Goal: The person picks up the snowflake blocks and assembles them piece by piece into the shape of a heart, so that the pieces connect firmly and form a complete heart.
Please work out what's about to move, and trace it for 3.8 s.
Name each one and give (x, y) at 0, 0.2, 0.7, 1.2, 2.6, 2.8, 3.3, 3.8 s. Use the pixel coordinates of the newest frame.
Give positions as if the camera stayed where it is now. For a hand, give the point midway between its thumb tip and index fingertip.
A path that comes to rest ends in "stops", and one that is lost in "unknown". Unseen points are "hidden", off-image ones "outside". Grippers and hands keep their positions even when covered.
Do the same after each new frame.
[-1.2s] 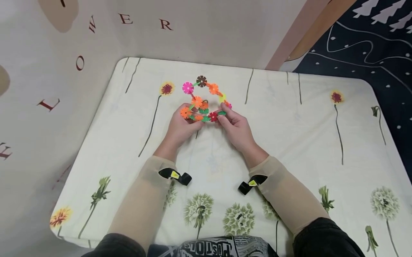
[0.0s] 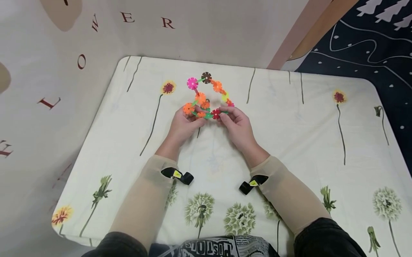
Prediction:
green snowflake block: (207, 111) hidden hidden hidden hidden hidden (214, 122) (216, 122)
right hand: (214, 112) (214, 112) (215, 114) (214, 116) (198, 130) (198, 128) (204, 123) (207, 123)

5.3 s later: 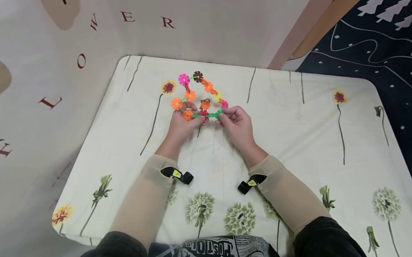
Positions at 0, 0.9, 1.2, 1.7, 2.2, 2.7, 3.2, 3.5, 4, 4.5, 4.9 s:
green snowflake block: (220, 114) (218, 115) (218, 114) (218, 107) (217, 106) (217, 106) (215, 105) (215, 105) (214, 105) (217, 108) (217, 109)
orange snowflake block: (205, 105) (205, 105) (205, 105) (205, 105) (205, 105) (208, 112) (211, 119) (213, 119) (226, 106) (226, 109) (225, 112)
right hand: (215, 114) (214, 115) (215, 113) (212, 121) (198, 131) (197, 123) (203, 119) (204, 118) (220, 104) stops

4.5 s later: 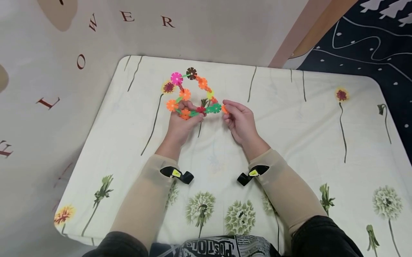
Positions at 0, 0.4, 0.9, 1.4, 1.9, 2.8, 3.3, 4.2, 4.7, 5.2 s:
green snowflake block: (216, 108) (217, 109) (217, 113) (217, 115) (217, 117) (217, 117) (217, 118) (210, 113) (207, 115) (206, 114)
orange snowflake block: (225, 109) (225, 111) (225, 116) (225, 118) (225, 119) (225, 119) (225, 120) (216, 120) (214, 120) (213, 119)
left hand: (192, 112) (192, 112) (193, 114) (194, 115) (194, 116) (195, 118) (195, 119) (202, 109) stops
right hand: (219, 103) (216, 104) (215, 105) (214, 106) (214, 107) (213, 107) (213, 108) (208, 112) (220, 109) (212, 110)

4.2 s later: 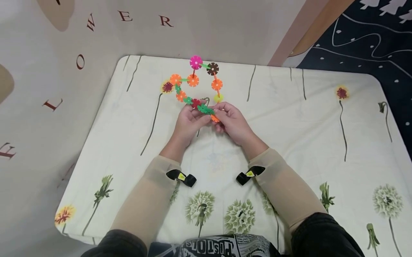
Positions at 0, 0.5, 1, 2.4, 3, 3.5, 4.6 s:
multicolored snowflake block heart assembly: (199, 88) (199, 90) (198, 89) (197, 84) (199, 84) (201, 85) (216, 102)
green snowflake block: (209, 111) (206, 114) (205, 113) (199, 106) (199, 106) (200, 107) (208, 112)
orange snowflake block: (215, 119) (213, 119) (212, 118) (205, 112) (206, 113) (205, 113) (210, 119)
left hand: (201, 108) (199, 110) (198, 108) (192, 103) (194, 104) (193, 106) (199, 110)
right hand: (207, 111) (219, 108) (211, 109) (208, 109) (209, 110) (208, 112) (212, 123)

